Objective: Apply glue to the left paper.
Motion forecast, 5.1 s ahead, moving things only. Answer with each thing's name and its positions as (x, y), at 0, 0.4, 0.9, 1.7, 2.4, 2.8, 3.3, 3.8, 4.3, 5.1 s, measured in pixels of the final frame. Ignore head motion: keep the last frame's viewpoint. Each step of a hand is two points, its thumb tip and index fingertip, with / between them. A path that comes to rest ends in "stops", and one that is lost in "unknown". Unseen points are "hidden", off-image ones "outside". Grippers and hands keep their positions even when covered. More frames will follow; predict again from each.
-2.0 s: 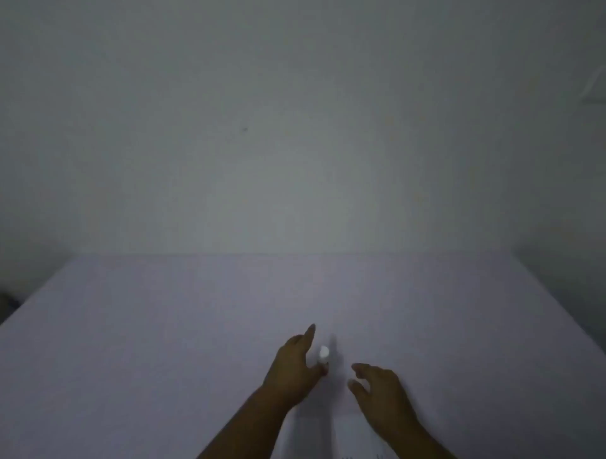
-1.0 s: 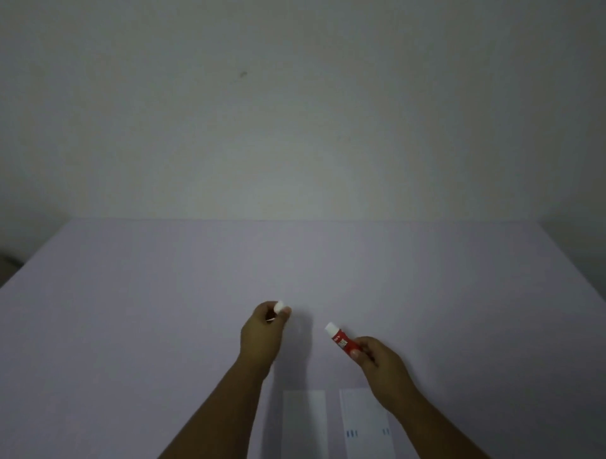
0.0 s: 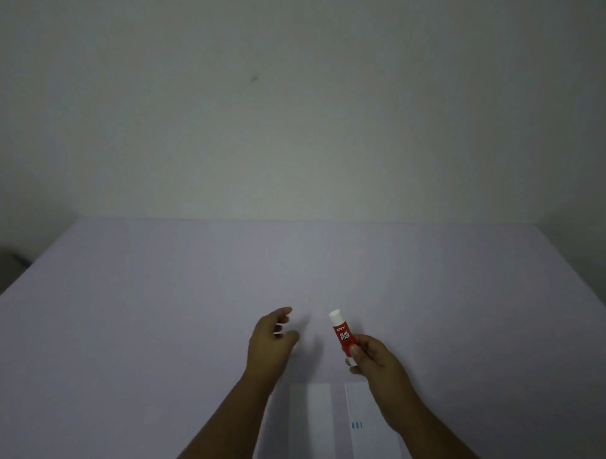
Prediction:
red glue stick: (344, 337) (332, 340) (335, 355) (340, 361) (341, 360) (340, 360) (340, 363) (339, 364) (336, 368) (350, 382)
left hand: (296, 332)/(292, 310) (323, 321)/(325, 314) (323, 335)/(326, 325) (330, 339)/(333, 329) (329, 338)/(333, 329) (329, 340)/(333, 330) (324, 341)/(332, 330) (324, 342)/(330, 333) (323, 348)/(331, 339) (299, 449)/(293, 385)
right hand: (351, 347)/(344, 342) (336, 361)/(333, 344) (352, 369)/(341, 366) (358, 365)/(335, 386) (365, 356)/(347, 397) (365, 354)/(349, 399) (364, 354)/(347, 401) (362, 356)/(343, 406) (356, 361)/(328, 382) (359, 389)/(349, 388)

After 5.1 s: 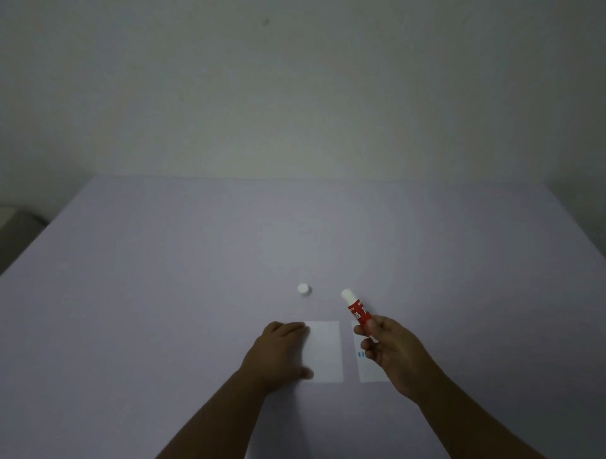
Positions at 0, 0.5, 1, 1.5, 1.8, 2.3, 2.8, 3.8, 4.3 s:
red glue stick: (360, 313) (331, 355) (328, 346) (335, 349) (341, 324) (345, 331) (349, 347) (370, 332) (362, 280)
right hand: (367, 320)/(358, 320) (340, 357)/(329, 343) (338, 348)/(329, 333) (345, 350)/(336, 338) (351, 324)/(342, 313) (357, 335)/(348, 324) (363, 353)/(352, 340) (378, 339)/(373, 325) (350, 295)/(357, 285)

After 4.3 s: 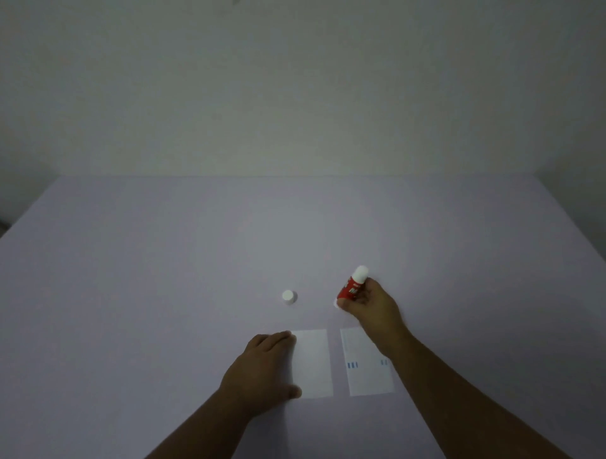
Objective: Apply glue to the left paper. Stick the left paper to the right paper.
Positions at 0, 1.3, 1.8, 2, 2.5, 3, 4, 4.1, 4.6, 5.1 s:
red glue stick: (351, 287) (334, 288) stops
white paper with black markings: (311, 363) (311, 363) (311, 363) (311, 363) (311, 363) (308, 364) (323, 349) (327, 347) (341, 346) (371, 353)
left hand: (299, 388)/(292, 329) (300, 388)/(290, 330) (275, 349)/(280, 332) (276, 356)/(284, 338) (284, 373)/(291, 343) (292, 382)/(291, 347) (307, 367)/(307, 378) (309, 363)/(313, 375) (324, 339)/(343, 365) (342, 369)/(344, 382)
right hand: (338, 303)/(346, 292) (350, 420)/(330, 397) (323, 420)/(330, 407) (318, 421)/(325, 407) (321, 406)/(328, 413) (331, 410)/(332, 411) (320, 374)/(311, 371) (324, 371)/(315, 374) (358, 370)/(353, 375) (398, 373)/(395, 381)

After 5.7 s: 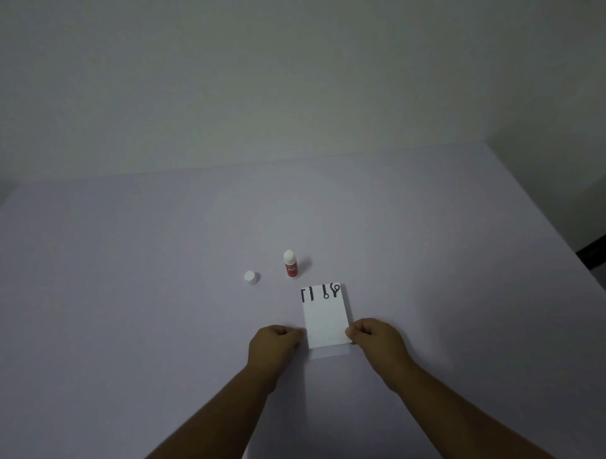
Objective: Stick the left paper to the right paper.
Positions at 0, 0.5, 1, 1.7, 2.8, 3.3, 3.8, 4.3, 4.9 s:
left hand: (301, 332)/(299, 348) (303, 331)/(301, 346) (309, 336)/(307, 350) (308, 337)/(303, 352) (307, 338)/(304, 349) (309, 339)/(304, 348) (303, 338)/(305, 320) (323, 346)/(308, 302) (322, 344)/(309, 303)
right hand: (348, 329)/(348, 337) (347, 332)/(346, 341) (351, 336)/(358, 350) (352, 339)/(362, 349) (349, 338)/(362, 347) (339, 327)/(353, 348) (338, 328)/(356, 336) (339, 329)/(357, 331) (319, 348)/(317, 325)

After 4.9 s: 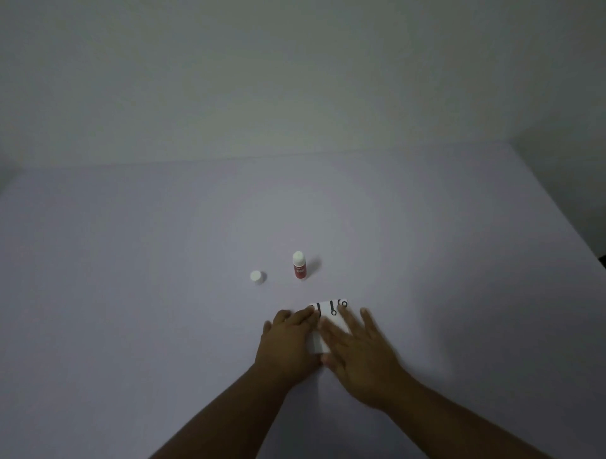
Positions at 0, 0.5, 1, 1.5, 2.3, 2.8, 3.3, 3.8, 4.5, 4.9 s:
left hand: (328, 351)/(315, 306) (328, 353)/(314, 305) (328, 355)/(314, 307) (327, 356)/(313, 307) (327, 355)/(313, 306) (327, 355)/(313, 306) (319, 341)/(314, 308) (320, 342)/(316, 311) (305, 288)/(290, 279) (312, 270)/(298, 252)
right hand: (325, 355)/(324, 330) (332, 369)/(326, 347) (346, 365)/(340, 343) (342, 330)/(337, 306) (342, 334)/(334, 313) (343, 365)/(339, 342) (337, 350)/(333, 336) (340, 360)/(337, 350) (340, 358)/(337, 346) (339, 361)/(335, 343)

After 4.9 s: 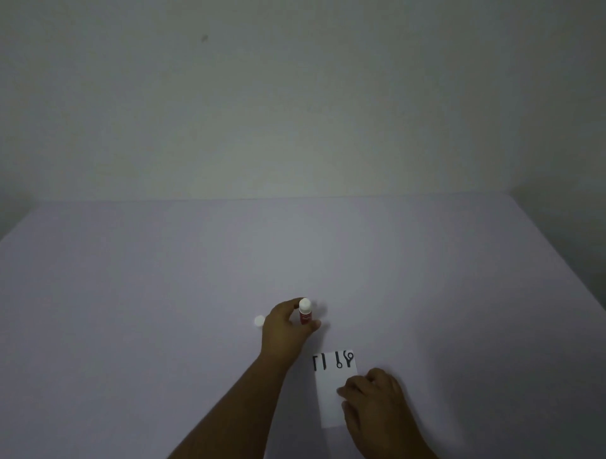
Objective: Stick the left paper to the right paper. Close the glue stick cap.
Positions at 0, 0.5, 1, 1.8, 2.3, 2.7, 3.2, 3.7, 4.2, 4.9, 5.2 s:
red glue stick: (305, 313) (316, 326) (320, 320) (319, 320) (320, 315) (322, 319) (313, 325) (308, 325) (313, 325) (331, 319) (324, 325)
left hand: (318, 318)/(304, 298) (321, 323)/(318, 315) (321, 310)/(323, 312) (320, 307)/(319, 309) (316, 301)/(314, 302) (319, 305)/(317, 305) (312, 310)/(312, 310) (308, 310)/(306, 313) (311, 312)/(308, 314) (256, 292)/(253, 289) (267, 324)/(269, 307)
right hand: (344, 421)/(340, 401) (338, 388)/(336, 375) (326, 345)/(331, 350) (325, 348)/(337, 345) (325, 350)/(347, 344) (325, 351)/(347, 346) (329, 341)/(331, 342) (335, 337)/(327, 342) (320, 351)/(333, 353) (332, 337)/(329, 342) (326, 344)/(323, 346)

